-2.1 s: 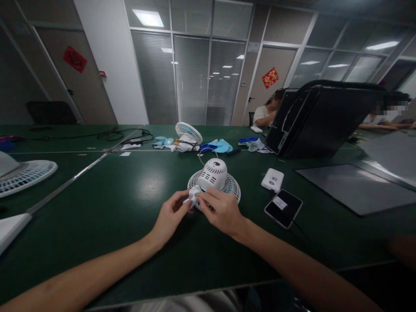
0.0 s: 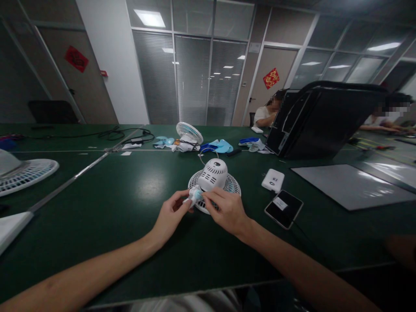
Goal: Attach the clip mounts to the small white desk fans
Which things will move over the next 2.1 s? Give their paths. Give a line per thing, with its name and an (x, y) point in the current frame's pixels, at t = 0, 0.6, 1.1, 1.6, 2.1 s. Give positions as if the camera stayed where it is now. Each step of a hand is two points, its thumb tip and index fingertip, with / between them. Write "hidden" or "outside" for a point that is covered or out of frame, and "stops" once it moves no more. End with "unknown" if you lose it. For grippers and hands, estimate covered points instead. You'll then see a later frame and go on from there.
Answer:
small white desk fan: (214, 181) (215, 183) (183, 168) (160, 161) (137, 154)
white plastic clip mount: (192, 197) (188, 197) (155, 170) (136, 166) (118, 162)
light blue screw knob: (198, 195) (193, 193) (160, 169) (140, 164) (121, 160)
left hand: (193, 201)/(194, 193) (195, 199)/(198, 190) (165, 173)/(163, 167) unknown
right hand: (207, 199)/(203, 198) (200, 219)/(195, 217) (201, 219)/(196, 216) (198, 219)/(194, 217) (191, 197)/(187, 194)

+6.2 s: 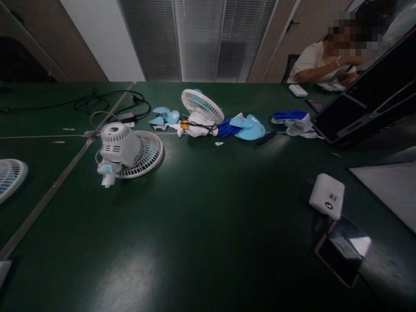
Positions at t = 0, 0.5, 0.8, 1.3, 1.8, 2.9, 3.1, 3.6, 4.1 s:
small white desk fan: (129, 150) (129, 150) (129, 150) (129, 155) (162, 197) (201, 304) stops
white plastic clip mount: (107, 175) (107, 175) (107, 175) (118, 174) (158, 216) (162, 272) (133, 228) (139, 200) (176, 272)
light blue screw knob: (108, 169) (108, 169) (108, 169) (123, 170) (165, 210) (241, 212) (244, 209) (244, 188) (250, 193)

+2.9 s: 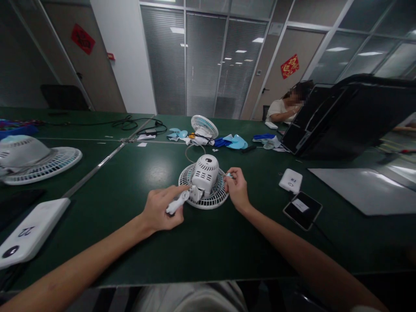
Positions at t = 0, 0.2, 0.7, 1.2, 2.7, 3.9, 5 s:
white plastic clip mount: (178, 203) (162, 177) (160, 174) (188, 204) (193, 194) (194, 198) (196, 196)
light blue screw knob: (229, 175) (231, 175) (232, 172) (236, 171) (206, 196) (200, 195) (203, 193)
left hand: (180, 207)/(189, 190) (168, 180)/(167, 168) (164, 177)/(165, 167) (194, 207)/(190, 194) (197, 199)/(196, 193) (197, 202)/(200, 190) (199, 202)/(200, 190)
right hand: (228, 177)/(228, 174) (228, 177)/(228, 175) (234, 177)/(229, 170) (235, 172)/(231, 166) (211, 198)/(205, 192) (207, 201)/(199, 191) (209, 200)/(204, 190)

